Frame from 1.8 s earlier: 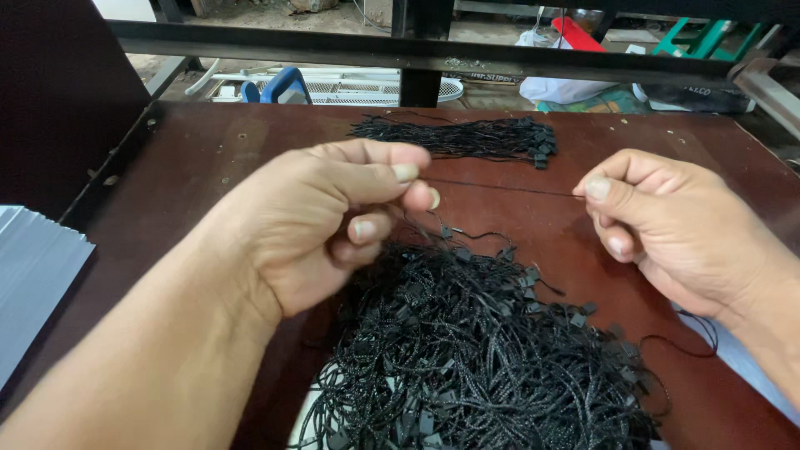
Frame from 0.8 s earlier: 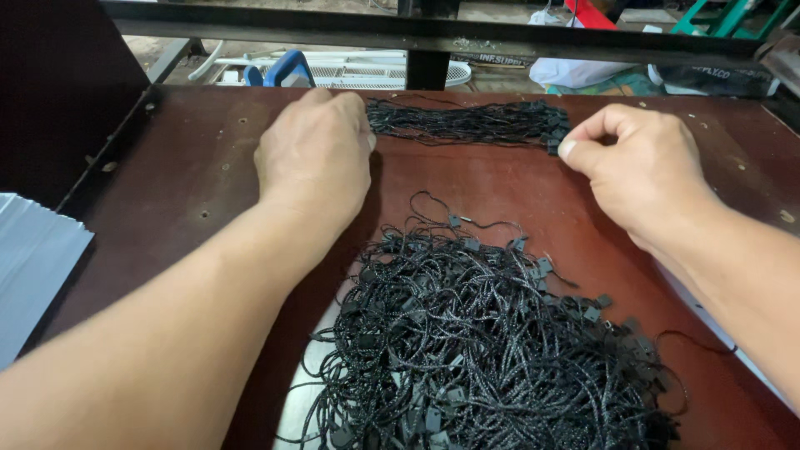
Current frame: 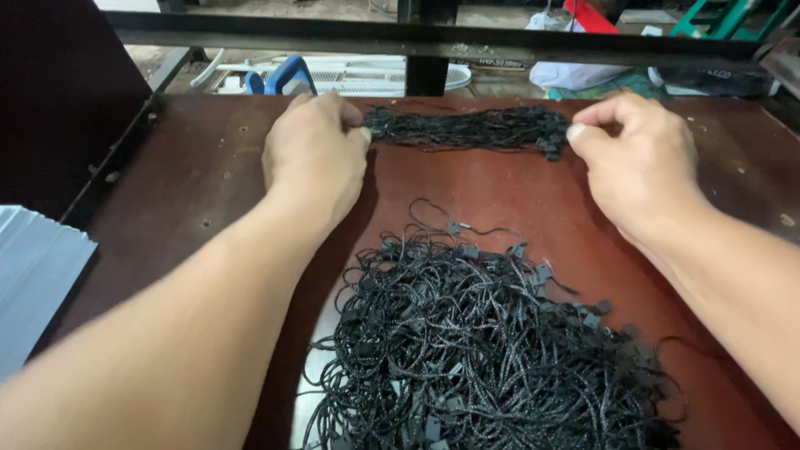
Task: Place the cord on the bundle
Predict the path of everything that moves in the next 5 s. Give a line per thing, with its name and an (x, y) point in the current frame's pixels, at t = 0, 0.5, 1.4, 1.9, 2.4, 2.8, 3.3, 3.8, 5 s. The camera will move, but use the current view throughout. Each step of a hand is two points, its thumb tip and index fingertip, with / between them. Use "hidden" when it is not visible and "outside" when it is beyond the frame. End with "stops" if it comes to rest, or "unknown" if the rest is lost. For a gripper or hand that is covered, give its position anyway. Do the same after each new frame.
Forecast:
black tag cord: hidden hidden (540, 228) (519, 213) (537, 212) (555, 234) (545, 204) (522, 168) (467, 139)
left hand: (356, 128)/(355, 128) (456, 225)/(441, 232) (531, 260)/(514, 272) (488, 198)/(507, 226) (524, 225)/(520, 269) (551, 182)/(539, 174) (536, 216)/(529, 239) (399, 184)/(395, 215) (366, 132)/(364, 139)
right hand: (582, 132)/(577, 130) (538, 288)/(528, 292) (594, 177)/(599, 168) (577, 237)/(557, 221) (616, 197)/(606, 175) (632, 201)/(634, 202) (652, 161)/(651, 165) (644, 160)/(646, 161) (568, 142)/(564, 148)

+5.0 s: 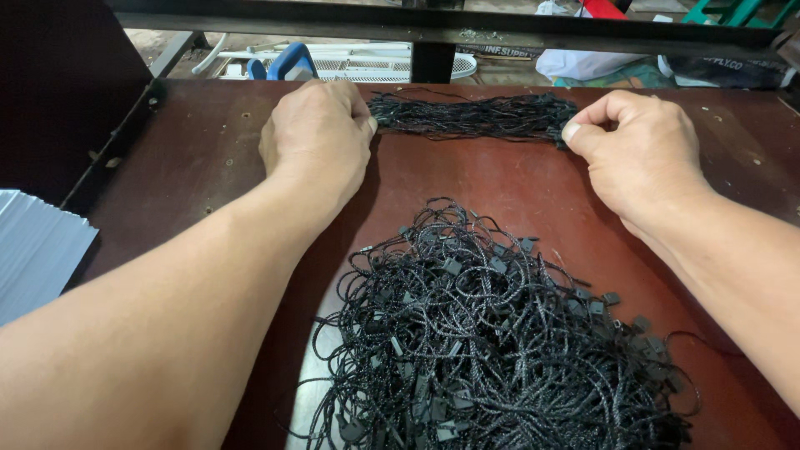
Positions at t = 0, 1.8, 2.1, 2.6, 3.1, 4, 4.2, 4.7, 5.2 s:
black tag cord: hidden hidden hidden hidden (558, 223) (583, 226) (563, 202) (561, 230) (575, 198)
left hand: (367, 122)/(365, 129) (350, 136)/(353, 126) (451, 194)/(458, 209) (480, 228)/(480, 231) (574, 252)/(553, 278) (569, 235)/(563, 266) (545, 211)/(544, 231) (514, 168)/(453, 246) (563, 206)/(555, 240)
right hand: (575, 132)/(571, 138) (605, 236)/(580, 222) (572, 281)/(559, 279) (571, 276)/(579, 283) (606, 171)/(598, 160) (607, 237)/(616, 205) (613, 218)/(610, 200) (663, 185)/(665, 152) (600, 179)/(608, 151)

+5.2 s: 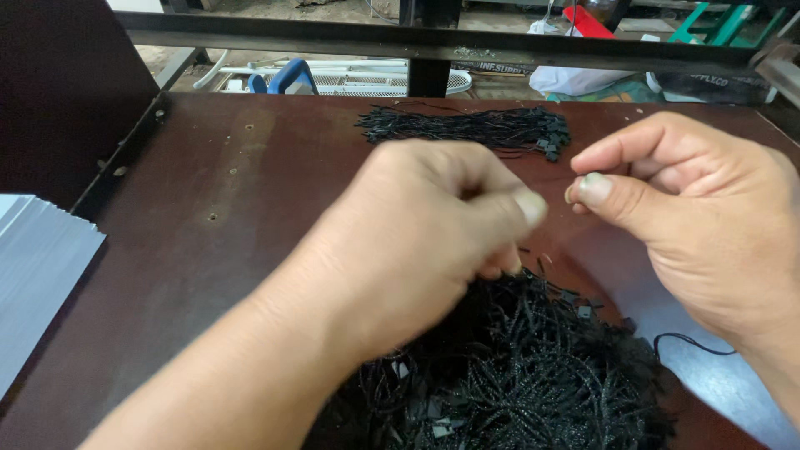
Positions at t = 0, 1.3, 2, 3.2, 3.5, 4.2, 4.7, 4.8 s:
black tag cord: (550, 202) (474, 145) hidden hidden hidden hidden hidden hidden
left hand: (535, 208)/(528, 239) (380, 133)/(374, 136) (415, 206)/(411, 216) (402, 191)/(404, 209) stops
right hand: (574, 186)/(581, 161) (564, 148)/(567, 144) (535, 292)/(528, 296) (564, 257)/(556, 248) (569, 254)/(554, 245) (560, 269)/(532, 255) (553, 275)/(557, 288) (561, 262)/(568, 282)

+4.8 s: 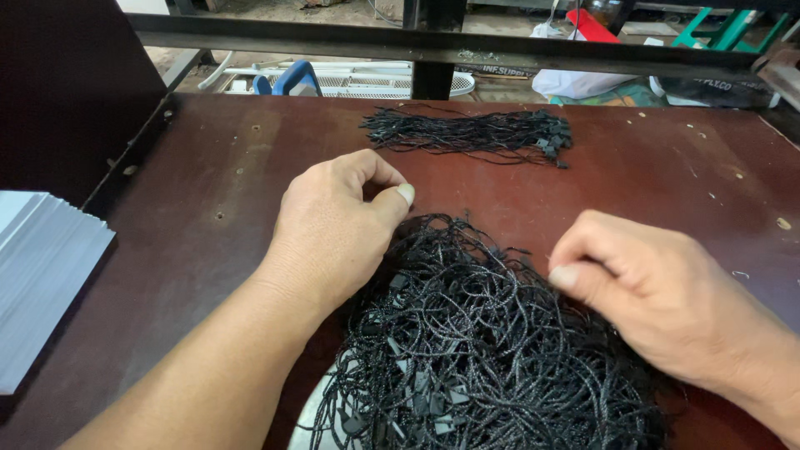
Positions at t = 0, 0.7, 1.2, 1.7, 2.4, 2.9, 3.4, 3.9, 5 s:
black tag cord: (545, 280) (554, 250) (550, 180) (497, 192) (476, 132) (472, 132) hidden hidden hidden
left hand: (399, 195)/(403, 208) (564, 199)/(557, 190) (498, 188)/(491, 206) (376, 189)/(373, 212) (377, 119)/(374, 125) (378, 121)/(379, 128) (353, 138)/(351, 135) (383, 155)/(393, 158) (484, 197)/(491, 197)
right hand: (561, 266)/(568, 285) (577, 183)/(578, 160) (638, 149)/(644, 145) (616, 190)/(608, 190) (574, 135)/(574, 136) (564, 132)/(560, 130) (560, 229)/(538, 224) (552, 283)/(550, 292) (575, 263)/(555, 255)

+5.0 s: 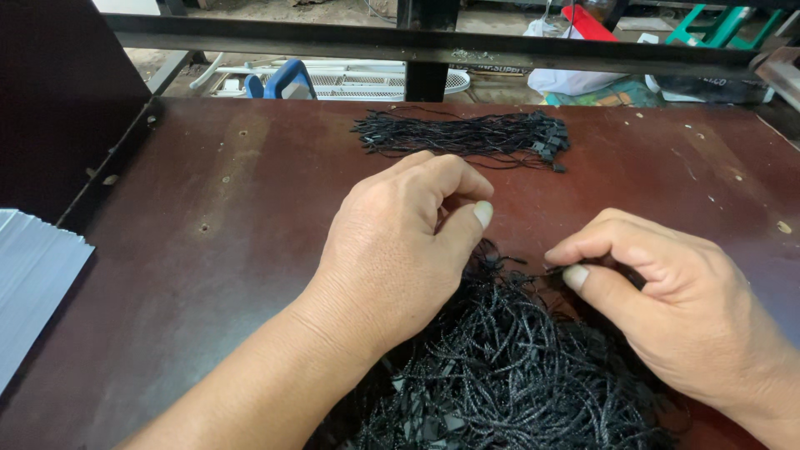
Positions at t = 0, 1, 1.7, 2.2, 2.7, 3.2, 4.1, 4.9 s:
black tag cord: (545, 274) (548, 275) (569, 184) (534, 211) (528, 188) (476, 161) (467, 136) hidden
left hand: (476, 207)/(484, 207) (545, 242)/(548, 188) (523, 205)/(517, 230) (424, 234)/(419, 249) (409, 196)/(407, 221) (362, 156)/(367, 171) (361, 133)/(365, 130) (387, 180)/(394, 180)
right hand: (572, 273)/(551, 264) (579, 252)/(578, 226) (686, 135)/(694, 123) (638, 171)/(644, 162) (643, 182)/(651, 174) (591, 167)/(581, 161) (573, 138)/(564, 132) (545, 285)/(520, 264)

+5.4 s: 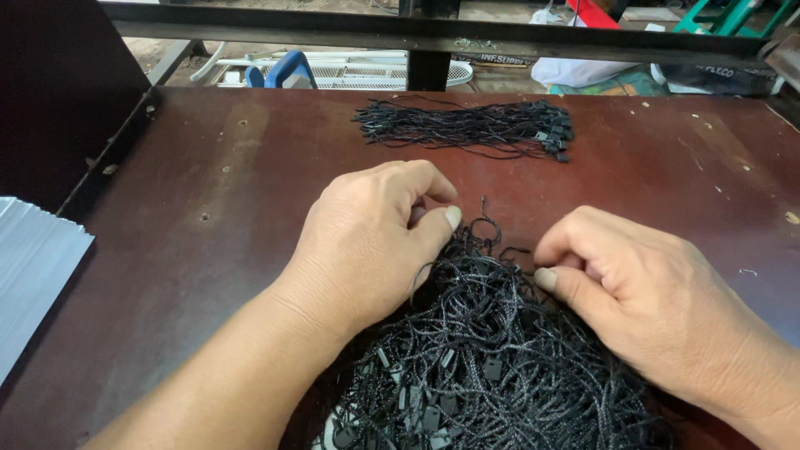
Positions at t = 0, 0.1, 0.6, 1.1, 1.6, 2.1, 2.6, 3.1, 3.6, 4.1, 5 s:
black tag cord: hidden hidden (554, 283) (551, 259) (544, 191) (493, 177) (470, 124) (467, 126) hidden hidden hidden
left hand: (451, 215)/(448, 214) (447, 213)/(447, 212) (429, 191)/(438, 198) (504, 171)/(499, 147) (547, 183)/(523, 218) (377, 173)/(377, 192) (357, 123)/(356, 133) (367, 119)/(369, 121) (343, 128)/(345, 120) (413, 195)/(420, 208) (413, 197)/(420, 210)
right hand: (545, 273)/(549, 275) (545, 272)/(545, 271) (587, 243)/(587, 255) (575, 210)/(574, 194) (632, 117)/(633, 103) (607, 180)/(608, 173) (585, 125)/(582, 133) (563, 126)/(559, 128) (594, 144)/(581, 128) (543, 288)/(532, 290) (538, 285)/(537, 292)

